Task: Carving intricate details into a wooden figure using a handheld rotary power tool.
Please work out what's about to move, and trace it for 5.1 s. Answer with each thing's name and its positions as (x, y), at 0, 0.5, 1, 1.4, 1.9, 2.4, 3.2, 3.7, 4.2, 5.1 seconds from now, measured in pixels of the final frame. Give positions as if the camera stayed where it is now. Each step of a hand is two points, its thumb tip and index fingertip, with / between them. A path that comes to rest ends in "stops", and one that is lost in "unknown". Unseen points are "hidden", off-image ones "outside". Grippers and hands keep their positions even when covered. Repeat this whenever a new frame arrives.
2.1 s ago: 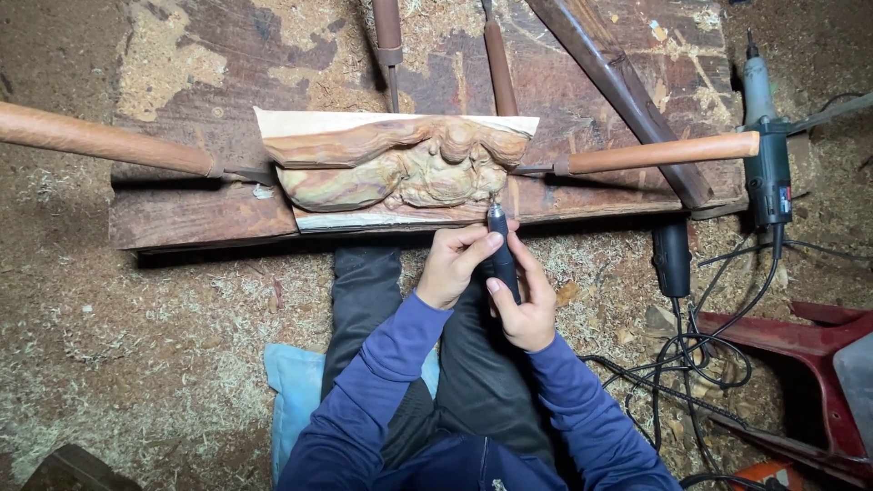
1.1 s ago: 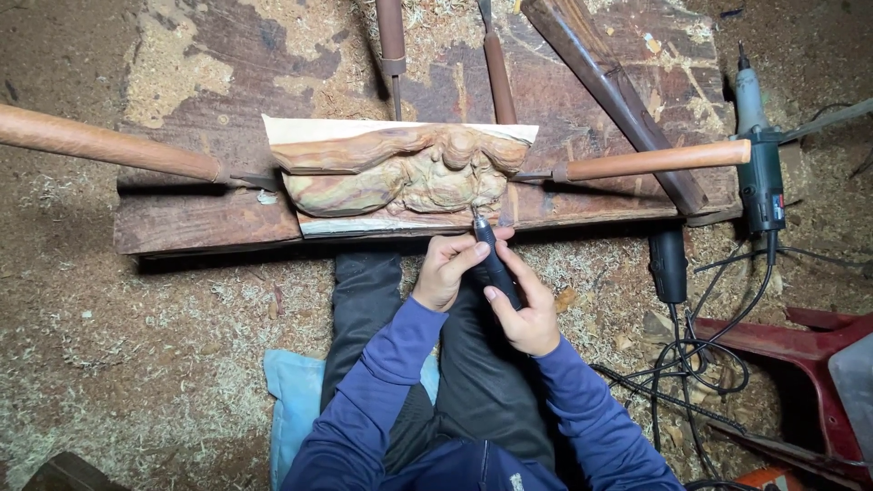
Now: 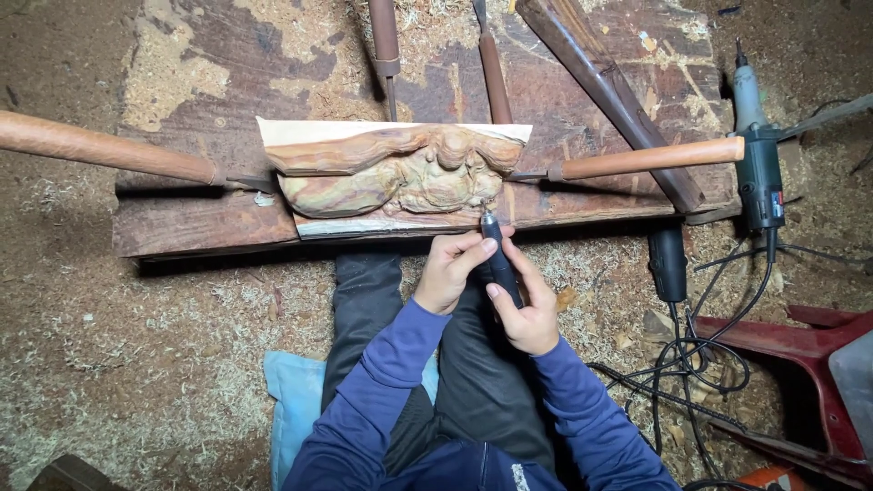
black handheld rotary tool: (498, 259) (499, 261) (514, 257) (516, 256) (514, 254) (513, 256) (476, 293) (449, 252) (448, 252) (464, 367)
left hand: (500, 241)/(509, 244) (496, 241)/(508, 240) (507, 243)/(521, 238) (511, 240)/(523, 235) (509, 238)/(522, 230) (509, 238)/(521, 230) (472, 269)/(492, 268) (449, 219)/(466, 227) (448, 223)/(463, 231) (462, 353)/(486, 343)
right hand: (498, 283)/(516, 240) (494, 285)/(509, 243) (513, 283)/(516, 245) (513, 275)/(520, 237) (508, 276)/(516, 240) (508, 277)/(515, 240) (469, 328)/(481, 277) (443, 288)/(458, 222) (444, 292)/(458, 229) (458, 415)/(478, 333)

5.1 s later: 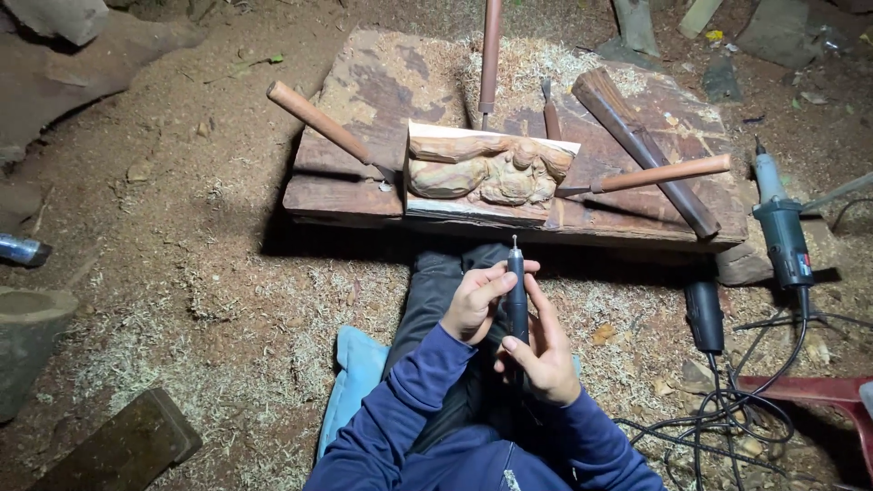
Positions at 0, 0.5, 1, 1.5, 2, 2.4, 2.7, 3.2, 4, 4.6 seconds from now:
black handheld rotary tool: (517, 297) (513, 301) (518, 258) (510, 215) stops
left hand: (517, 281)/(535, 281) (515, 275)/(536, 277) (525, 225)/(538, 236) (514, 187)/(524, 198) (511, 200)/(520, 210) (509, 203)/(519, 213) (512, 193)/(523, 203) (510, 195)/(521, 205) (511, 187)/(523, 197) (513, 188)/(525, 199)
right hand: (509, 336)/(530, 276) (505, 338)/(520, 283) (506, 292)/(523, 241) (503, 242)/(520, 200) stops

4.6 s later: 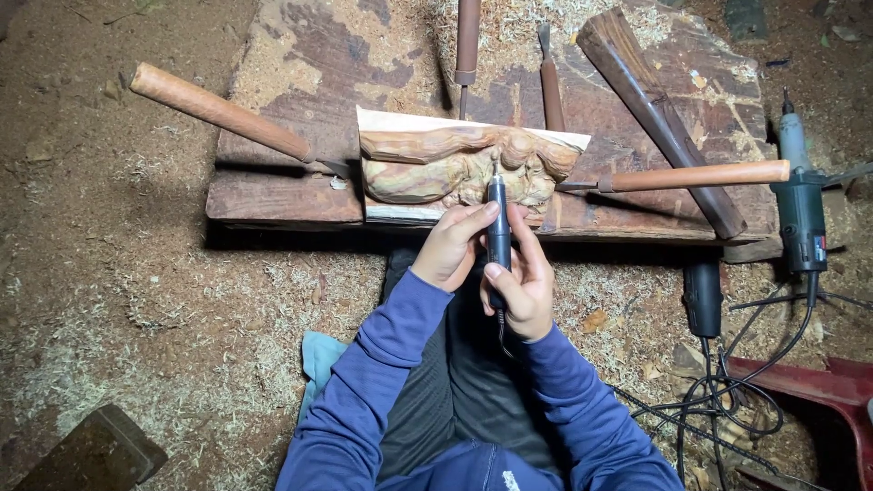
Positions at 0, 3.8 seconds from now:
black handheld rotary tool: (498, 230) (505, 309)
left hand: (505, 203)/(520, 215) (493, 286)/(518, 289)
right hand: (491, 267)/(514, 209) (639, 368)/(649, 310)

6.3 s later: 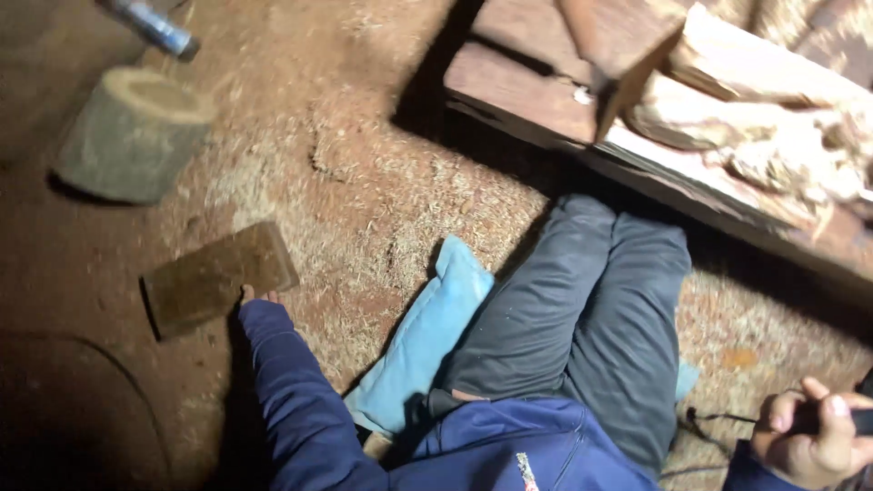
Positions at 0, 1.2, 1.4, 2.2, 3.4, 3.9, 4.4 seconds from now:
black handheld rotary tool: (839, 416) (807, 389) (809, 377) (843, 390) hidden hidden hidden
small brown wooden stool: (218, 278) (325, 261) stops
lit cigarette: (527, 473) (527, 473) (527, 473) (536, 440) (314, 316) (311, 312) (321, 323)
left hand: (237, 281)/(239, 265) (388, 273)/(395, 272) (482, 346)/(466, 315) (476, 456)/(543, 425) (322, 320)/(318, 322) (323, 313)/(318, 317) (282, 326)/(302, 322)
right hand: (829, 403)/(833, 406) (800, 372)/(799, 376) (797, 365)/(801, 364) (794, 375)/(796, 380) (790, 367)/(789, 394) (783, 364)/(787, 376) (778, 367)/(790, 392)

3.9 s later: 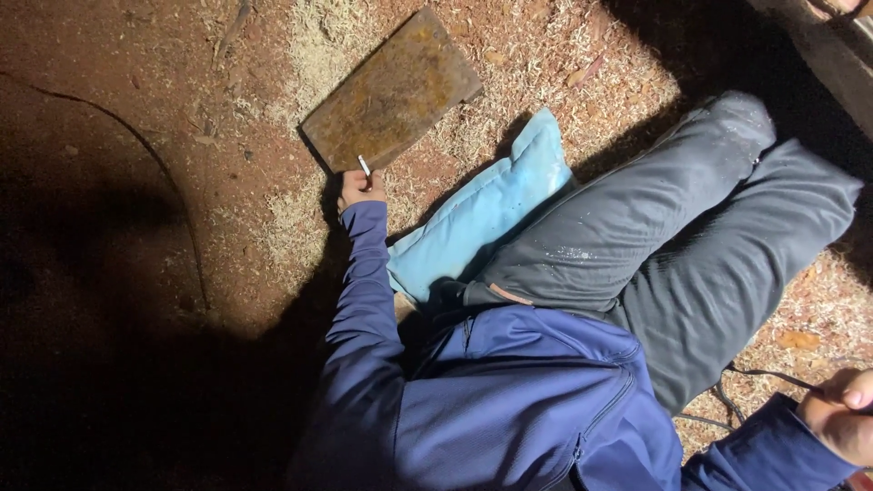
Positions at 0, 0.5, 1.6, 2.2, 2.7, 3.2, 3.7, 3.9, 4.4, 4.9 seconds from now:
left hand: (377, 172)/(371, 175) (333, 173)/(352, 175) (812, 254)/(821, 235) outside outside outside outside outside outside outside
right hand: outside outside/(872, 415) outside outside outside outside outside outside outside outside

